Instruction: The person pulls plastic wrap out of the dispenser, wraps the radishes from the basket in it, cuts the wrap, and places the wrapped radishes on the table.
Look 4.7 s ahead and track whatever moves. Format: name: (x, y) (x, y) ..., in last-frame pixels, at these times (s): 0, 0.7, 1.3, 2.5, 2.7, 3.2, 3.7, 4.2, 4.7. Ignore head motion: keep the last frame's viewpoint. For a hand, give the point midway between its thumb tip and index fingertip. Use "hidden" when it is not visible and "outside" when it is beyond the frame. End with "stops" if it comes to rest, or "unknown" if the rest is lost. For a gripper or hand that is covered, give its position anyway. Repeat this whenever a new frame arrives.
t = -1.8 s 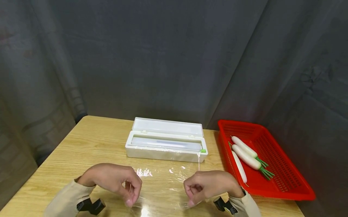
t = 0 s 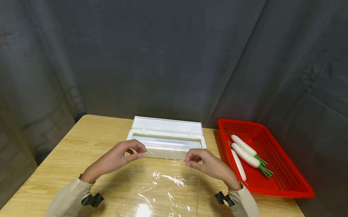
left hand: (145, 156) (139, 148) (132, 140) (130, 142) (130, 141) (131, 140) (128, 141) (129, 140) (130, 139)
right hand: (189, 167) (192, 160) (196, 150) (202, 152) (202, 153) (202, 153) (205, 148) (211, 144) (220, 149)

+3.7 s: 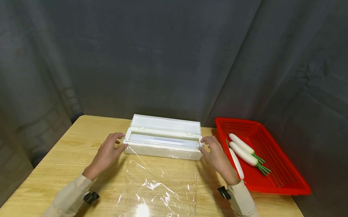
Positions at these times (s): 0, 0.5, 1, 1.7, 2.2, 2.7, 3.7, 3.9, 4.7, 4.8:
right hand: (203, 147) (209, 144) (218, 148) (229, 151) (236, 151) (237, 156) (240, 165) (241, 167) stops

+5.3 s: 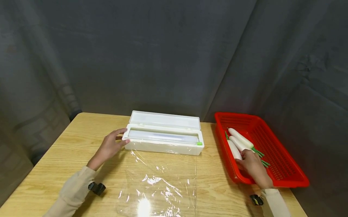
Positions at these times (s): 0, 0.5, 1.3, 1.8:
white radish with green stalks: (235, 151) (236, 146) (231, 139) (226, 139)
right hand: (242, 161) (245, 157) (241, 150) (235, 147)

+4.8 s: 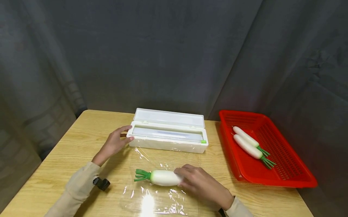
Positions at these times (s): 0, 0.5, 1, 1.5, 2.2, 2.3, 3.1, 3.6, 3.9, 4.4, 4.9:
left hand: (132, 133) (132, 133) (132, 133) (133, 133) (134, 134) (136, 136) (145, 170) (145, 195) (143, 204) (137, 214) (133, 211)
right hand: (178, 181) (177, 180) (176, 179) (175, 182) (175, 181) (175, 181) (179, 186) (180, 197) (180, 205) (181, 215) (185, 212)

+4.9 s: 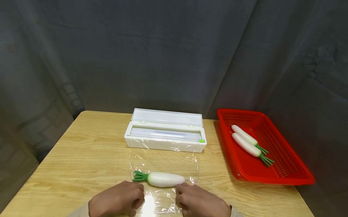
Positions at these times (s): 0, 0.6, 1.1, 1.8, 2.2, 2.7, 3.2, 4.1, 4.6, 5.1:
clear plastic wrap sheet: (163, 180) (163, 174) (164, 167) (164, 166) (164, 166) (164, 165) (164, 164) (164, 160) (164, 157) (164, 156)
white radish with green stalks: (162, 180) (162, 180) (162, 180) (162, 180) (162, 180) (162, 179) (162, 179) (163, 176) (163, 171) (163, 167)
left hand: (131, 211) (136, 198) (141, 180) (140, 169) (141, 169) (151, 181) (151, 182) (152, 177) (151, 172) (151, 168)
right hand: (184, 212) (189, 201) (194, 187) (190, 172) (190, 169) (176, 182) (178, 183) (179, 181) (182, 175) (184, 172)

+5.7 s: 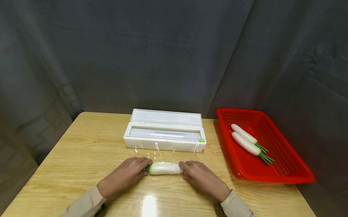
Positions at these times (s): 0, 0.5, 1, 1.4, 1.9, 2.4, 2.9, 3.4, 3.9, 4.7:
left hand: (151, 171) (150, 169) (151, 167) (152, 166) (152, 166) (154, 167) (154, 168) (149, 168) (151, 168) (165, 157)
right hand: (184, 176) (184, 172) (185, 172) (185, 169) (183, 169) (184, 170) (185, 171) (187, 173) (187, 172) (195, 155)

